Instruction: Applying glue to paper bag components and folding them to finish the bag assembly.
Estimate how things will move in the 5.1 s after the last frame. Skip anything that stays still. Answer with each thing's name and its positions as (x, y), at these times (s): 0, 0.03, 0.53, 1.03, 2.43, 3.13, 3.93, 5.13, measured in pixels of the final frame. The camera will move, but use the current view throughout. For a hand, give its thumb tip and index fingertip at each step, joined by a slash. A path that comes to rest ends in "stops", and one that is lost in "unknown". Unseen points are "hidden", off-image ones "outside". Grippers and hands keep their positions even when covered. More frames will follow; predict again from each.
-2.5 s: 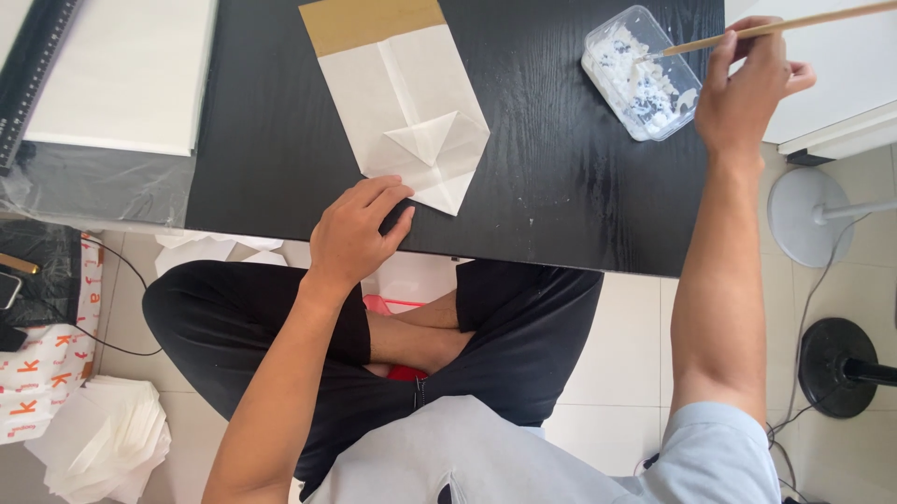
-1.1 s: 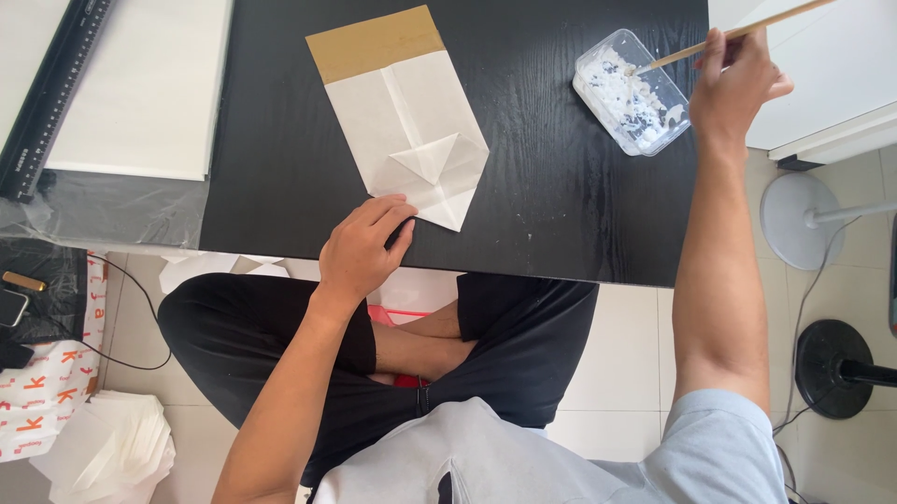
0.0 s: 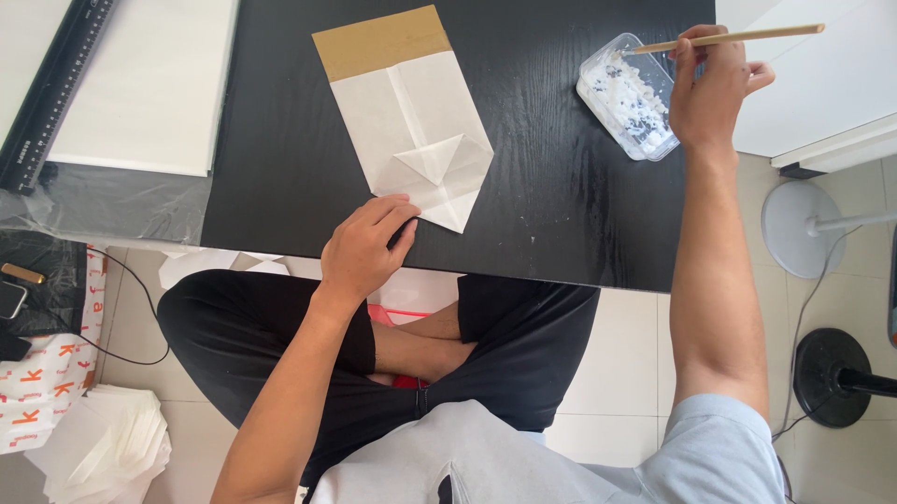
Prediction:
long wooden glue brush: (718, 39) (717, 40) (753, 25) (713, 37) (741, 60) (763, 69) (612, 211) (601, 220)
right hand: (687, 35)/(679, 37) (686, 36)/(676, 39) (715, 22)/(708, 22) (688, 38)/(684, 36) (722, 53)/(712, 59) (764, 60)/(747, 60) (609, 206)/(606, 204) (582, 215)/(582, 214)

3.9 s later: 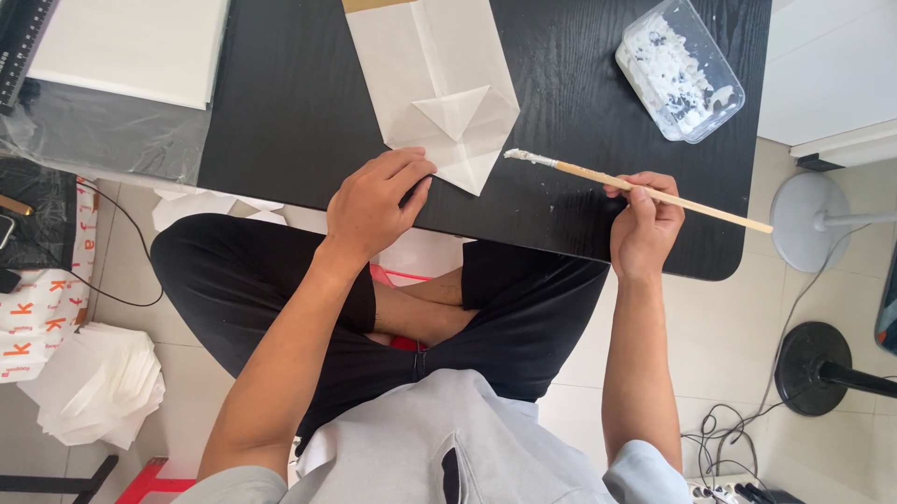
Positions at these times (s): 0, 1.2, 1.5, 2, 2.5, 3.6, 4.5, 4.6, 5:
long wooden glue brush: (638, 189) (625, 198) (625, 198) (623, 191) (765, 157) (764, 165) (638, 203) (634, 209) (631, 211)
right hand: (635, 183)/(631, 182) (606, 191)/(605, 190) (606, 189)/(605, 189) (617, 186)/(610, 184) (769, 145)/(751, 146) (747, 152)/(744, 137) (602, 194)/(600, 192) (596, 200)/(593, 199) (588, 202)/(585, 201)

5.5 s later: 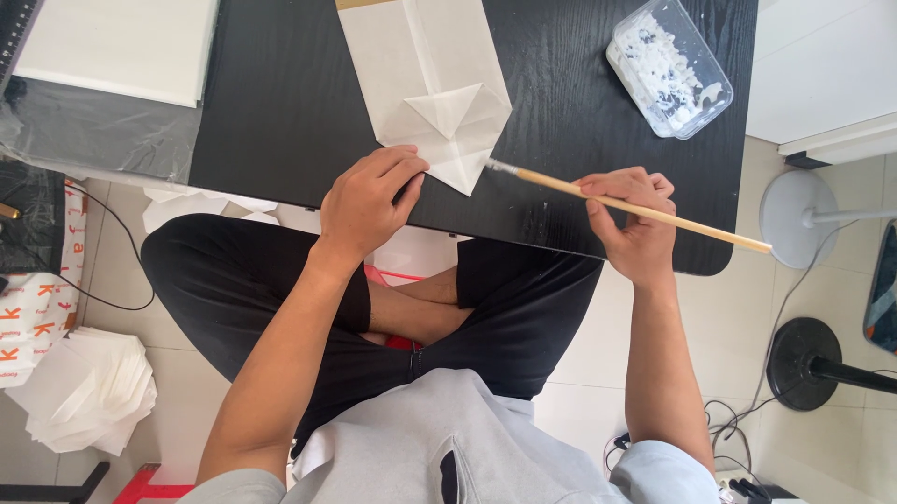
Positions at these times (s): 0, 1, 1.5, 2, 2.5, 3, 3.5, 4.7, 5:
long wooden glue brush: (626, 206) (654, 200) (597, 240) (680, 226) (777, 134) (738, 140) (742, 148) stops
white paper bag: (426, 87) (427, 88) (434, 65) (435, 70) (430, 120) (431, 136) (427, 118) (417, 113) (415, 110)
brown cardboard template: (360, 3) (370, 3) (330, 10) (343, 2) (420, 3) (440, 20) (428, 6) (398, 11) outside
left hand: (418, 175)/(420, 173) (418, 176)/(424, 172) (469, 178)/(478, 163) (474, 186)/(474, 161) (447, 245)/(438, 183) (439, 224)/(418, 176) (437, 187)/(414, 165) (417, 178)/(434, 162) (427, 201)/(423, 182)
right hand: (585, 194)/(581, 192) (622, 179)/(621, 173) (566, 214)/(566, 204) (651, 204)/(651, 196) (783, 120)/(780, 118) (740, 155)/(735, 147) (660, 197)/(659, 198) (437, 221)/(455, 183) (447, 209)/(457, 181)

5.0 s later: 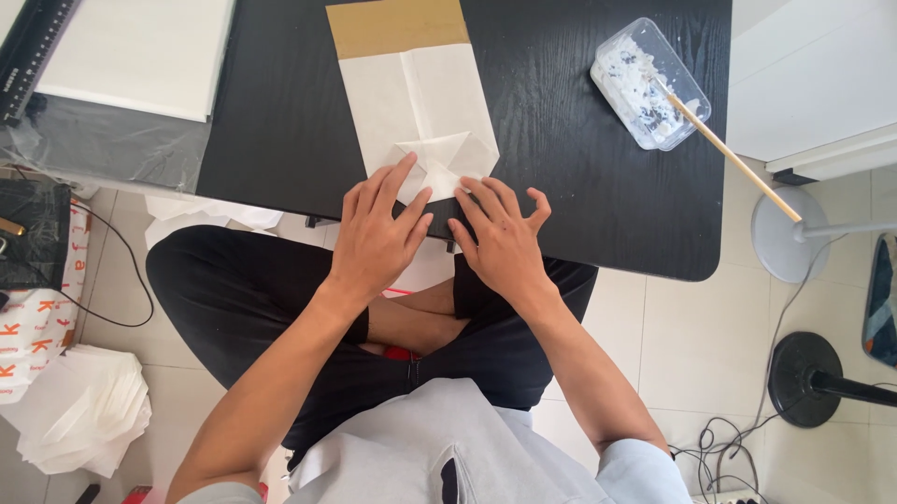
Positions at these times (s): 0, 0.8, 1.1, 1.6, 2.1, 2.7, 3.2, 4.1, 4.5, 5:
long wooden glue brush: (723, 148) (723, 148) (723, 148) (723, 148) (723, 148) (723, 148) (723, 148) (723, 148) (778, 119) (660, 150)
white paper bag: (419, 126) (414, 128) (413, 128) (413, 128) (432, 179) (454, 202) (439, 128) (423, 120) stops
brown cardboard template: (398, 27) (399, 27) (399, 30) (399, 26) (417, 74) (443, 109) (430, 26) (403, 20) stops
left hand: (431, 210)/(427, 193) (420, 213)/(417, 196) (415, 174)/(406, 142) (422, 174)/(418, 143) (426, 261)/(429, 233) (433, 246)/(432, 258) (427, 205)/(426, 174) (423, 182)/(429, 156) (418, 183)/(434, 170) (418, 181)/(425, 171)
right hand: (451, 219)/(460, 192) (436, 168)/(432, 140) (432, 169)/(435, 151) (430, 166)/(434, 143) (444, 285)/(442, 229) (497, 246)/(494, 262) (479, 202)/(504, 153) (694, 171)/(708, 170) (788, 118)/(775, 110) (689, 156)/(683, 145)

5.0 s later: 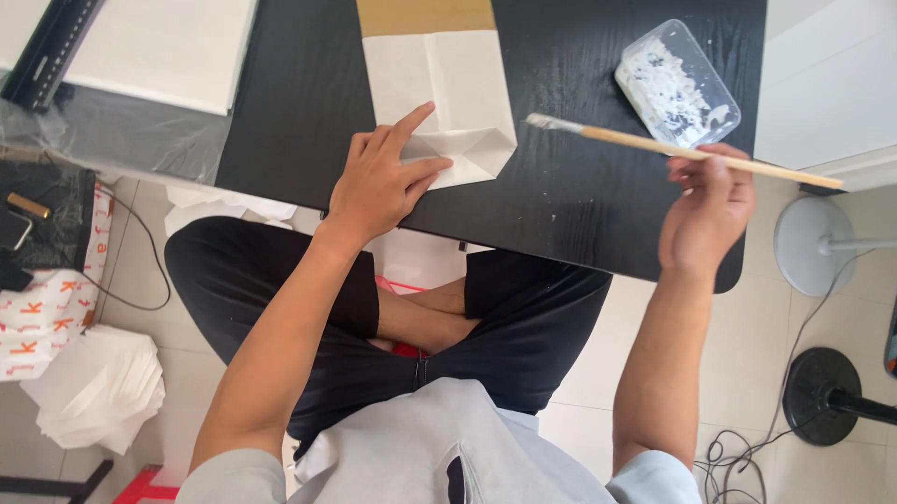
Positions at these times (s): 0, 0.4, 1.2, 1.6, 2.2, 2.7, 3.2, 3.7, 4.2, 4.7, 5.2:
long wooden glue brush: (684, 153) (593, 172) (579, 182) (601, 179) (669, 178) (696, 190) (716, 193) (742, 149) (738, 169) stops
white paper bag: (439, 109) (438, 109) (439, 109) (439, 108) (435, 110) (443, 109) (442, 107) (446, 111) (432, 176) (459, 243) (454, 275)
brown cardboard template: (426, 15) (426, 15) (426, 15) (426, 15) (426, 15) (426, 15) (426, 15) (436, 9) (411, 76) (442, 139) (420, 176)
left hand: (435, 172)/(443, 162) (438, 170)/(444, 170) (437, 172)/(446, 171) (437, 171)/(446, 170) (443, 161)/(452, 112) (443, 160)/(456, 114) (444, 154)/(453, 124) (466, 226)/(456, 169) (418, 239)/(455, 229) (459, 344)/(472, 316) (417, 219)/(389, 165)
right hand: (714, 160)/(708, 148) (615, 172)/(608, 169) (593, 185)/(588, 183) (623, 182)/(616, 179) (701, 194)/(696, 185) (721, 218)/(720, 203) (734, 218)/(733, 205) (744, 168)/(751, 149) (679, 267)/(671, 263) (485, 303)/(470, 302) (498, 322)/(483, 317)

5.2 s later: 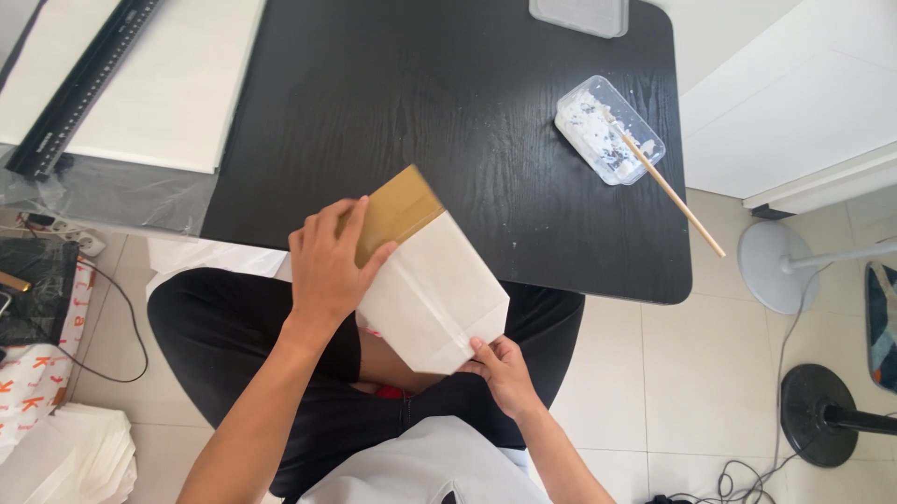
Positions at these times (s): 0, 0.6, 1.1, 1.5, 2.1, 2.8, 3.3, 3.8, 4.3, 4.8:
white paper bag: (432, 295) (399, 356) (410, 362) (462, 337) (608, 236) (417, 180) (411, 187) (415, 189) (421, 198) (434, 206)
brown cardboard template: (394, 210) (321, 347) (327, 356) (285, 346) (385, 165) (434, 122) stops
left hand: (392, 244)/(364, 198) (308, 321)/(297, 346) (308, 334)/(304, 351) (191, 346)/(191, 338) (305, 148)/(291, 129) (461, 190)/(468, 157) (454, 202)/(450, 168) (421, 201)/(415, 167) (202, 75)/(178, 26) (154, 72)/(142, 41)
right hand: (479, 339)/(464, 338) (450, 361)/(451, 365) (462, 375)/(459, 372) (512, 348)/(511, 347) (631, 282)/(631, 266) (473, 176)/(490, 155) (428, 174)/(446, 142) (435, 179)/(451, 145) (464, 169)/(491, 133) (471, 187)/(491, 162)

